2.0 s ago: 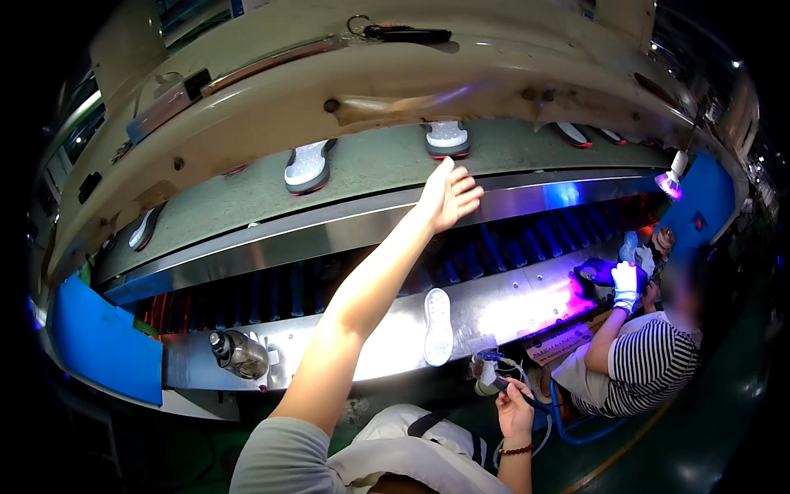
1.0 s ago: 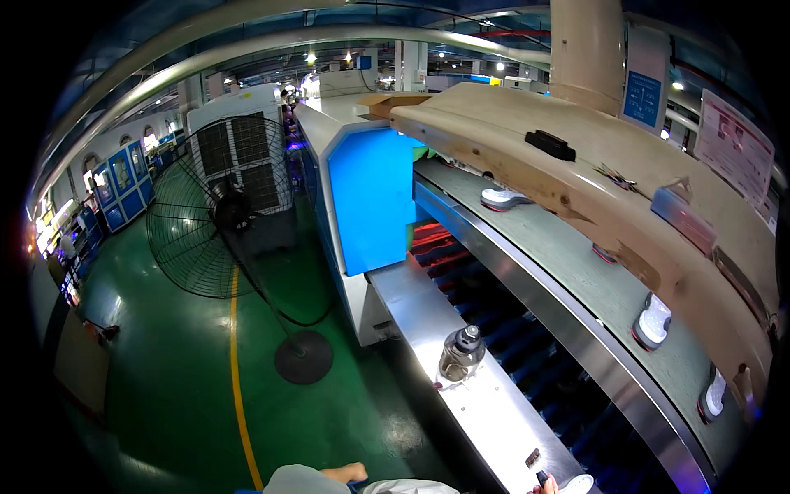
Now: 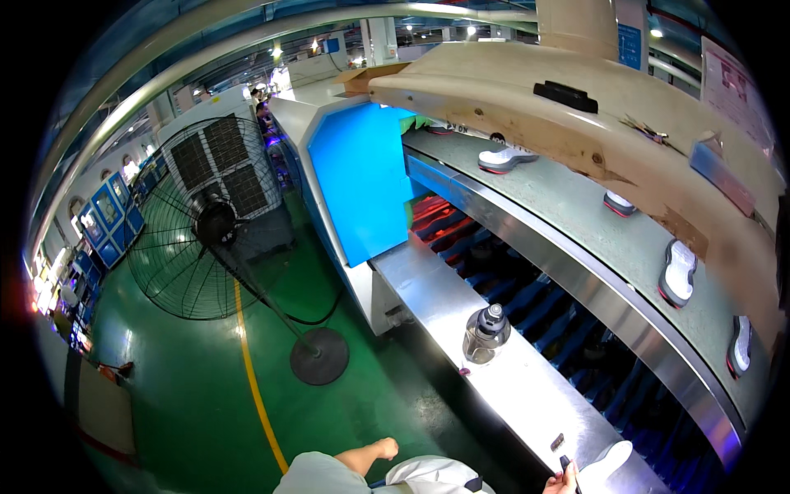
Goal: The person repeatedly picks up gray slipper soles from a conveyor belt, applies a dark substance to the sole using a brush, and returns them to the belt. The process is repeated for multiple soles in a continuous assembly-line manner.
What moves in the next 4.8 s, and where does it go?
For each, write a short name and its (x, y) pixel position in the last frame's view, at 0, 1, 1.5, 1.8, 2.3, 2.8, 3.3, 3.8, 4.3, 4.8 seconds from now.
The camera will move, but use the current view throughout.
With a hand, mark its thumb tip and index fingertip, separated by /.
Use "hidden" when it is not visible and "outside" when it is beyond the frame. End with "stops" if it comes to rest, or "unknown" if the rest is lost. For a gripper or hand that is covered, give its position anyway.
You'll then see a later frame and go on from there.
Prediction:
black-handled brush with hose: (565, 463) (576, 484) outside outside outside outside outside outside (620, 478) (656, 454)
gray slipper sole with red tip: hidden hidden hidden hidden hidden hidden (722, 445) (623, 438) (600, 445) (617, 470)
left hand: (393, 451)/(395, 457) (405, 428)/(405, 423) (523, 421)/(523, 412) (698, 440)/(708, 435) unknown
right hand: (573, 465)/(571, 456) outside/(577, 492) outside outside outside outside outside outside (620, 483)/(624, 475) (652, 453)/(655, 446)

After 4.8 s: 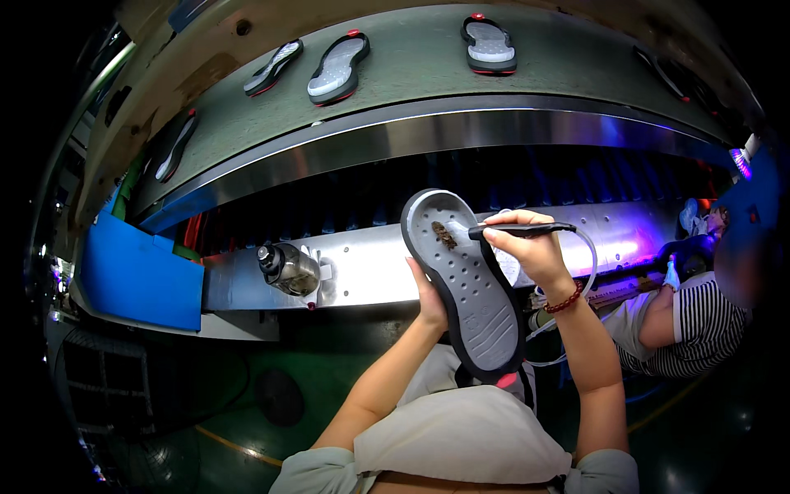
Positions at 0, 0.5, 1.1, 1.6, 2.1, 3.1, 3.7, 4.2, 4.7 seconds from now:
black-handled brush with hose: (496, 231) (524, 322) (538, 293) (563, 292) (565, 317) (544, 308) (566, 312) (580, 306) (597, 309)
gray slipper sole with red tip: (464, 287) (446, 269) (475, 271) (449, 245) (442, 228) (494, 183) (535, 260) (524, 287) (490, 273)
left hand: (404, 259)/(461, 243) (381, 247)/(432, 223) (402, 249)/(454, 219) (371, 237)/(424, 195) (361, 213)/(409, 176) (428, 239)/(474, 213) (496, 246)/(517, 248) (487, 264)/(496, 272) (421, 249)/(439, 255)
right hand: (488, 235)/(484, 225) (514, 330)/(511, 321) (528, 303)/(525, 289) (555, 302)/(551, 289) (564, 334)/(558, 319) (537, 322)/(533, 308) (556, 331)/(545, 319) (569, 322)/(557, 316) (599, 328)/(594, 310)

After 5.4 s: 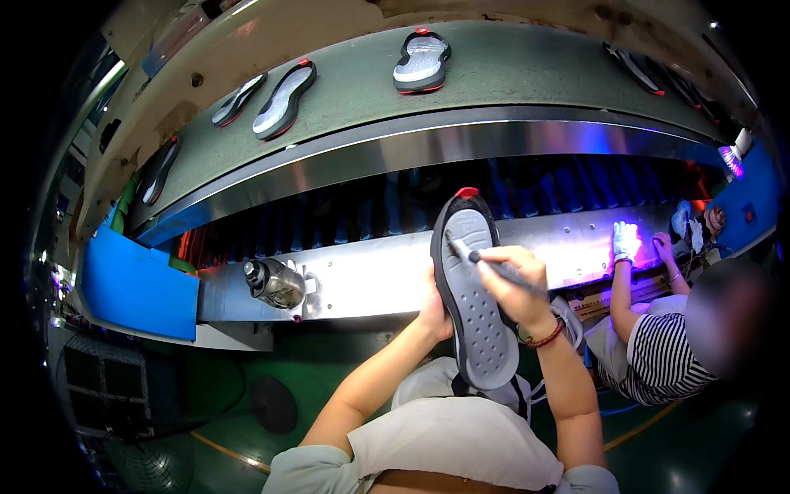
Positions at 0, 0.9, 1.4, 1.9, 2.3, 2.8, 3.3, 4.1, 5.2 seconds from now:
black-handled brush with hose: (491, 266) (485, 318) (506, 312) (520, 330) (498, 324) (513, 352) (522, 345) (535, 324) (507, 314)
gray slipper sole with red tip: (474, 291) (425, 258) (402, 236) (400, 236) (447, 216) (475, 276) (463, 304) (437, 310) (447, 280)
left hand: (425, 255)/(476, 255) (357, 246)/(429, 220) (327, 235)/(394, 187) (323, 229)/(400, 189) (389, 280)/(436, 257) (429, 281)/(461, 278) (419, 295)/(439, 293) (361, 293)/(390, 292) (404, 273)/(440, 277)
right hand: (485, 268)/(487, 256) (476, 333)/(468, 318) (492, 324)/(491, 313) (516, 348)/(506, 334) (495, 336)/(490, 321) (507, 364)/(495, 355) (513, 354)/(501, 350) (534, 338)/(525, 327) (514, 308)/(508, 300)

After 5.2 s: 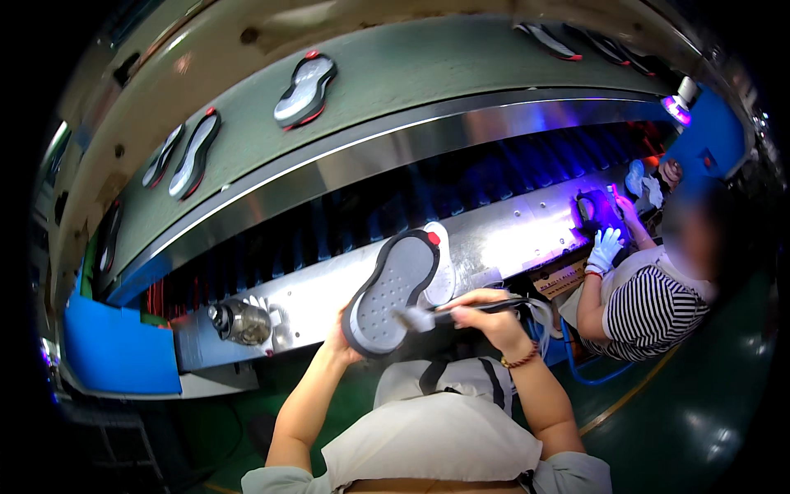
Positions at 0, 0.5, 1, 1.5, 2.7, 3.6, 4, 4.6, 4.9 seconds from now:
black-handled brush with hose: (457, 314) (520, 313) (478, 310) (446, 329) (502, 271) (512, 282) (516, 286) (496, 285) (488, 291)
gray slipper sole with red tip: (393, 291) (435, 56) (440, 69) stops
gray slipper sole with red tip: (549, 42) (549, 42) (549, 42) (549, 42) hidden hidden (555, 65) (511, 103) (463, 152)
left hand: (350, 292)/(388, 289) (399, 73)/(436, 70) (349, 160)/(336, 137) (350, 177)/(325, 144) (519, 127)/(514, 97) (564, 84)/(557, 59) (543, 71)/(534, 66) (466, 145)/(461, 132) (411, 224)/(428, 199)
right hand: (463, 307)/(456, 300) (530, 311)/(526, 307) (483, 306)/(480, 303) (452, 325)/(450, 321) (507, 270)/(504, 266) (507, 292)/(504, 291) (522, 287)/(517, 285) (497, 282)/(493, 278) (486, 293)/(486, 285)

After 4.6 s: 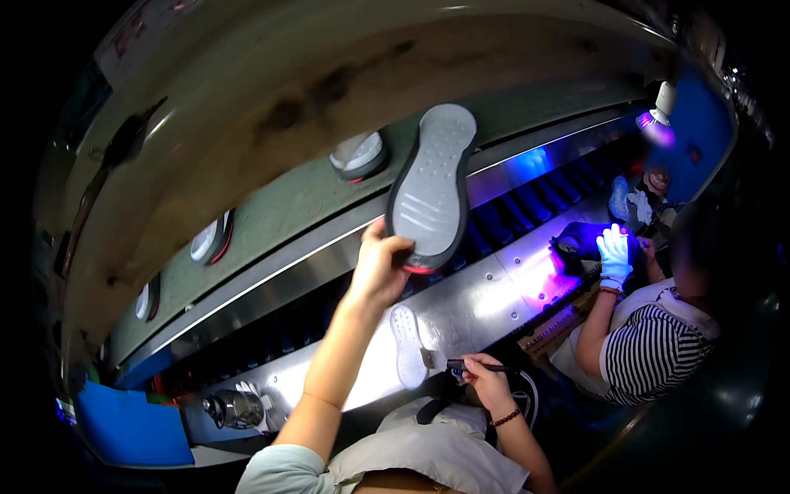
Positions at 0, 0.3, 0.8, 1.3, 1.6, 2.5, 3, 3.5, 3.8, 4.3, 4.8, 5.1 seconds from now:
black-handled brush with hose: (467, 366) (459, 373) (411, 396) (318, 386) (341, 440) (365, 455) (384, 439) (405, 426) (387, 436) (362, 448) (370, 441) (368, 455)
gray slipper sole with red tip: (431, 188) (379, 271) (303, 426) (321, 439) (323, 422) (315, 423) (292, 417) (292, 410) (273, 410) (284, 379) (272, 383) (277, 379)
left hand: (399, 236)/(396, 218) (350, 337)/(370, 302) (265, 385)/(320, 375) (283, 406)/(327, 392) (285, 398)/(327, 375) (262, 410)/(296, 371) (231, 411)/(259, 368) (229, 393)/(261, 359) (264, 442)/(302, 401) (266, 425)/(307, 377) (248, 422)/(296, 374) (265, 411)/(292, 382)
right hand: (467, 363)/(464, 358) (457, 376)/(457, 367) (412, 400)/(407, 389) (310, 391)/(307, 381) (326, 433)/(321, 427) (360, 461)/(348, 454) (387, 453)/(375, 447) (410, 432)/(399, 422) (394, 437)/(386, 426) (365, 459)/(355, 448) (370, 452)/(364, 442) (369, 466)/(359, 459)

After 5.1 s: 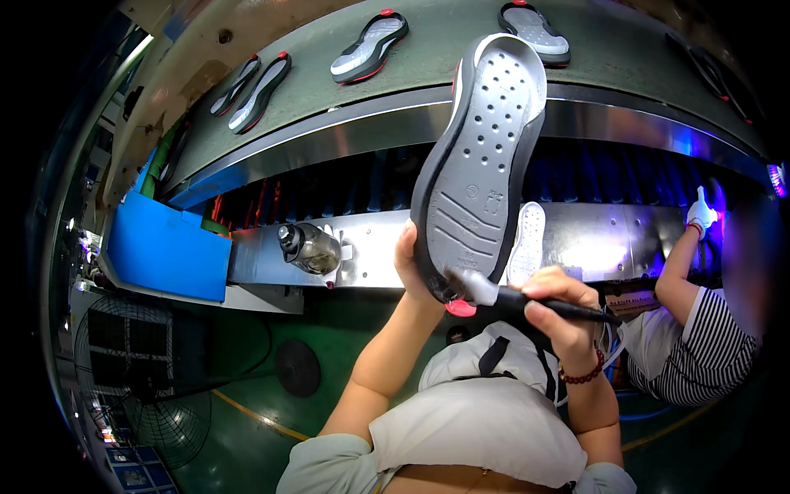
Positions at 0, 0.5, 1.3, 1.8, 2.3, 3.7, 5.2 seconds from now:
black-handled brush with hose: (528, 301) (538, 287) (567, 317) (568, 276) (583, 300) (541, 255) (524, 291)
gray slipper sole with red tip: (479, 173) (496, 163) (515, 277) (501, 268) (454, 239) (483, 240) (484, 165)
left hand: (408, 223)/(452, 204) (412, 212)/(453, 193) (482, 246)/(499, 256) (447, 248)/(470, 254) (388, 200)/(433, 203) (422, 214)/(497, 207) (423, 226)/(468, 204)
right hand: (519, 318)/(517, 303) (526, 305)/(520, 290) (551, 331)/(539, 322) (564, 298)/(552, 286) (582, 313)/(577, 291) (529, 277)/(520, 260) (526, 303)/(522, 285)

